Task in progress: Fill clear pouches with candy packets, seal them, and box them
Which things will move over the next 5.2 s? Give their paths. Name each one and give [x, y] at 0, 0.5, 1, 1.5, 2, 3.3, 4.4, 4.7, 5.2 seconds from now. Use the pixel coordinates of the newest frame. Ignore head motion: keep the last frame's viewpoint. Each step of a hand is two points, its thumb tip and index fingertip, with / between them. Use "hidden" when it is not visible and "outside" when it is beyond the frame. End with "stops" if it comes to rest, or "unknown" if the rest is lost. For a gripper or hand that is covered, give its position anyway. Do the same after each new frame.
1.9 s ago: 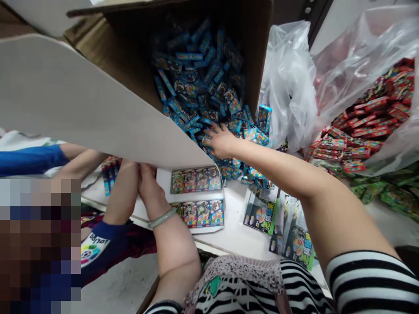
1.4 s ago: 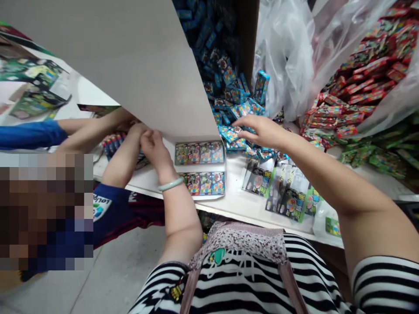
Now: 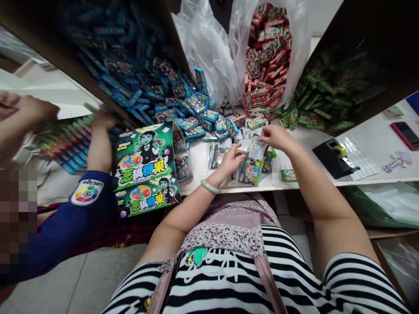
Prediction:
clear pouch with black and green printed card: [253, 162] [256, 162] [245, 165] [254, 165] [249, 183] [245, 194] [244, 197] [245, 188] [238, 178]
left hand: [245, 155]/[245, 146] [247, 159]/[249, 146] [237, 156]/[240, 154] [243, 181]/[243, 178] [244, 168]/[244, 156] [244, 171]/[239, 170] [242, 177]/[240, 175] [242, 165]/[239, 161] [236, 152]/[235, 149]
right hand: [258, 139]/[261, 139] [257, 149]/[257, 152] [252, 165]/[250, 154] [264, 160]/[265, 161] [257, 177]/[255, 176] [259, 176]/[262, 174] [259, 177]/[258, 180] [265, 173]/[262, 161] [303, 165]/[305, 159]

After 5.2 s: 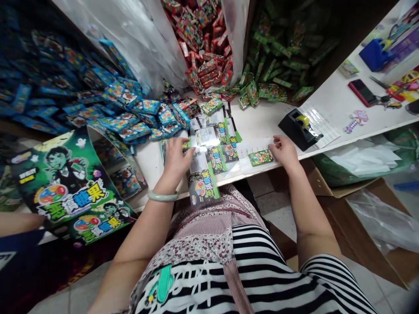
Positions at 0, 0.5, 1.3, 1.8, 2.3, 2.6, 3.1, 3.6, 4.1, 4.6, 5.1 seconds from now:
left hand: [193, 148]/[190, 144] [244, 150]/[245, 146] [243, 138]/[244, 134] [246, 136]/[245, 134] unknown
right hand: [270, 145]/[272, 138] [271, 140]/[272, 134] [270, 137]/[268, 133] [272, 132]/[274, 133] [272, 127]/[276, 132] [270, 129]/[273, 128] [261, 133]/[266, 132] [259, 133]/[263, 133] [262, 131]/[264, 133] [263, 133]/[263, 131] [251, 128]/[249, 129]

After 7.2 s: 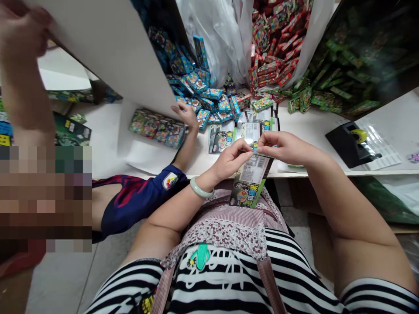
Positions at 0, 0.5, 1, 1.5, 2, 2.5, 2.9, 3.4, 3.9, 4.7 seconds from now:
clear pouch with black and green printed card: [249, 180] [249, 178] [251, 179] [250, 179] [247, 176] [243, 158] [246, 146] [241, 147] [238, 144] [246, 144]
green candy packet: hidden hidden hidden hidden hidden hidden hidden [301, 102] [297, 122] [300, 126]
left hand: [254, 154]/[251, 155] [253, 147]/[248, 152] [255, 146]/[249, 152] [257, 153]/[251, 151] [247, 150]/[248, 145] [231, 150]/[221, 122] [239, 162]/[242, 131] [235, 158]/[237, 126] [233, 159]/[233, 128] [240, 159]/[242, 129]
right hand: [252, 152]/[261, 152] [257, 145]/[262, 148] [255, 150]/[262, 152] [254, 148]/[260, 150] [254, 152]/[253, 150] [265, 152]/[261, 147] [284, 116]/[279, 112] [299, 99]/[302, 96] [301, 118]/[297, 117] [295, 135]/[299, 118]

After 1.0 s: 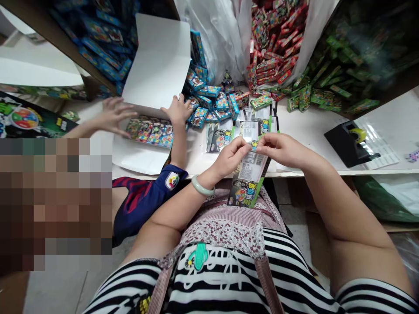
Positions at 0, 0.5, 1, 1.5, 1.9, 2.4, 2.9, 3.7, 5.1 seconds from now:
clear pouch with black and green printed card: [249, 180] [248, 179] [244, 177] [241, 158] [243, 146] [239, 147] [236, 144] [244, 144] [252, 149]
green candy packet: hidden hidden hidden hidden hidden [300, 101] [295, 121] [298, 125] [272, 147]
left hand: [253, 146]/[247, 152] [255, 153]/[248, 151] [244, 150]/[246, 144] [229, 150]/[218, 121] [237, 162]/[240, 131] [232, 157]/[234, 125] [231, 158]/[230, 127] [238, 158]/[240, 128] [244, 171]/[250, 133]
right hand: [253, 150]/[259, 152] [252, 148]/[258, 149] [252, 152]/[250, 150] [263, 152]/[258, 146] [282, 115]/[277, 111] [297, 98]/[301, 95] [299, 116]/[295, 116] [293, 134]/[298, 117] [270, 159]/[262, 137]

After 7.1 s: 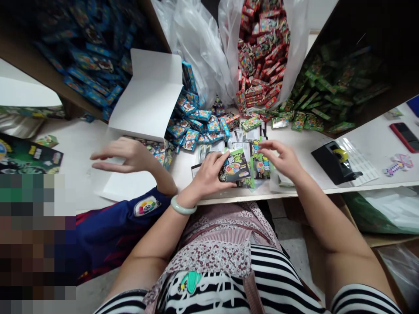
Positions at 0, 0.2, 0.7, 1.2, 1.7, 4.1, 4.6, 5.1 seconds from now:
clear pouch with black and green printed card: [238, 167] [235, 165] [226, 164] [226, 169] [228, 169] [222, 166] [224, 164] [216, 161]
red candy packet: hidden [265, 114] [258, 112] [249, 156] [248, 162] hidden hidden [248, 159]
left hand: [236, 185]/[232, 151] [231, 185]/[228, 151] [224, 183]/[219, 149] [224, 187]/[219, 155] [224, 187]/[218, 158] [223, 186]/[219, 159] [221, 183]/[212, 154] [216, 183]/[203, 151]
right hand: [259, 150]/[255, 144] [263, 116]/[262, 113] [258, 110]/[264, 113] [253, 151]/[254, 144] [248, 172]/[251, 153] unknown

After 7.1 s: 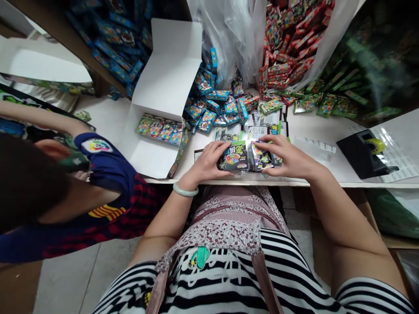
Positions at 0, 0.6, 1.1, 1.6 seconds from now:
clear pouch with black and green printed card: [238, 156] [245, 160] [239, 154] [224, 148]
left hand: [232, 174]/[232, 142] [240, 181]/[241, 146] [238, 173]/[233, 140] [224, 169]/[215, 136]
right hand: [264, 169]/[252, 146] [257, 174]/[248, 146] [253, 141]/[246, 135] [250, 120]/[252, 117]

